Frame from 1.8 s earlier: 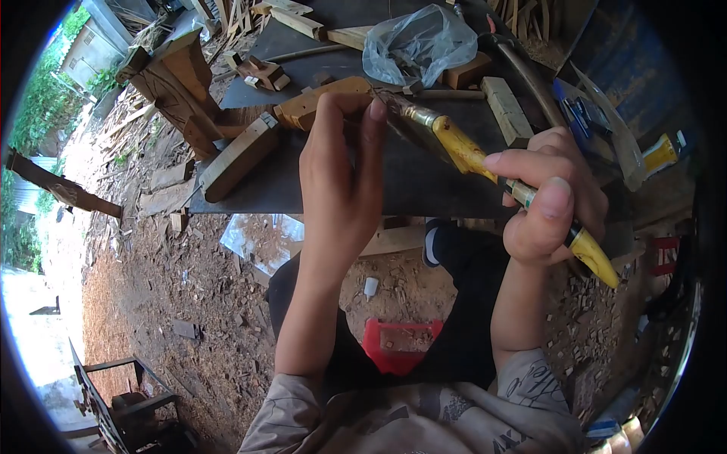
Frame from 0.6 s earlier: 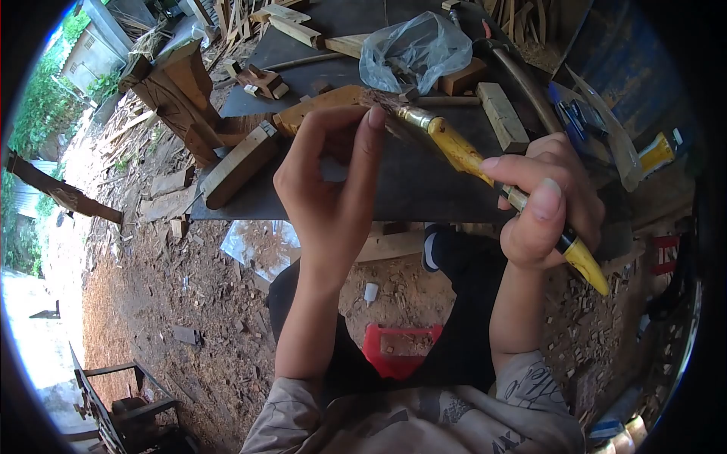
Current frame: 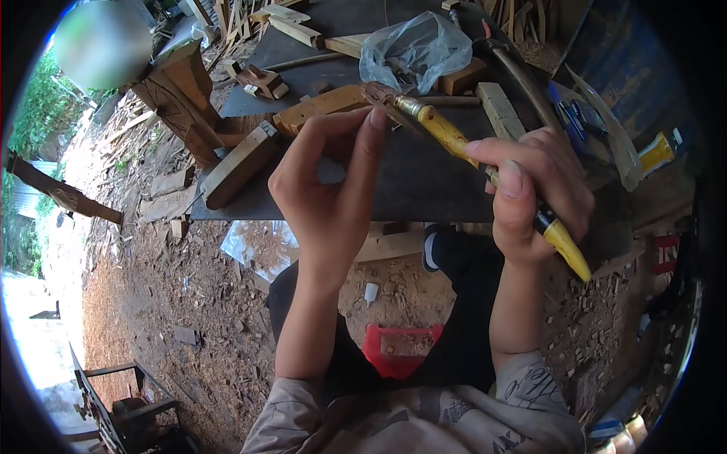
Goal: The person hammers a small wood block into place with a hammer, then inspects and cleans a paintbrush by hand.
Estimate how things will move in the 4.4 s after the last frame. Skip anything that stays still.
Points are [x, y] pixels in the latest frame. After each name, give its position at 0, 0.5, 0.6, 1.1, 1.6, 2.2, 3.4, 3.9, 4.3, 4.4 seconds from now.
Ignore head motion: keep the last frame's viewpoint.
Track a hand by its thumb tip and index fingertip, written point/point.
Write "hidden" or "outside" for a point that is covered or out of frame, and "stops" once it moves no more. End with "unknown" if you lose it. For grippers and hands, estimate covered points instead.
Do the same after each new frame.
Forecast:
paintbrush with yellow handle: [443, 132] [405, 87] [383, 92] [291, 123] [357, 122] [418, 129] [398, 166] [334, 141] [315, 140] [322, 142]
left hand: [376, 119]/[366, 117] [384, 115]/[421, 111] [367, 109]/[414, 101] [316, 106]/[325, 93] [385, 160]/[347, 94] [430, 167]/[376, 82] [404, 114]/[441, 150] [330, 97]/[371, 135] [328, 103]/[337, 113] [332, 95]/[347, 111]
right hand: [512, 162]/[480, 139] [466, 161]/[444, 112] [444, 179]/[428, 111] [399, 197]/[403, 137] [436, 175]/[436, 133] [478, 125]/[494, 126] [482, 118]/[461, 143] [545, 107]/[519, 165] [407, 241]/[400, 208] [414, 194]/[415, 158]

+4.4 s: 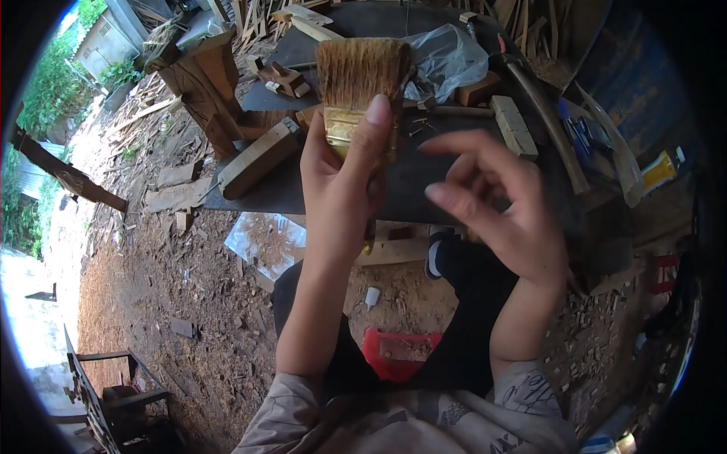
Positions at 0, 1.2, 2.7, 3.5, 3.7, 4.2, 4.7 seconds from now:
paintbrush with yellow handle: [351, 140] [348, 135] [397, 156] [387, 147] [382, 147] [386, 146] [378, 143]
left hand: [366, 97]/[375, 113] [355, 100]/[374, 121] [443, 133]/[403, 124] [430, 129]/[393, 120] [428, 128]/[396, 112] [432, 130]/[399, 118] [423, 126]/[387, 119]
right hand: [435, 193]/[436, 162] [472, 287]/[461, 268] [468, 143]/[475, 144] [431, 169]/[442, 173] [432, 170]/[443, 180] [438, 168]/[441, 184] [441, 156]/[453, 145]

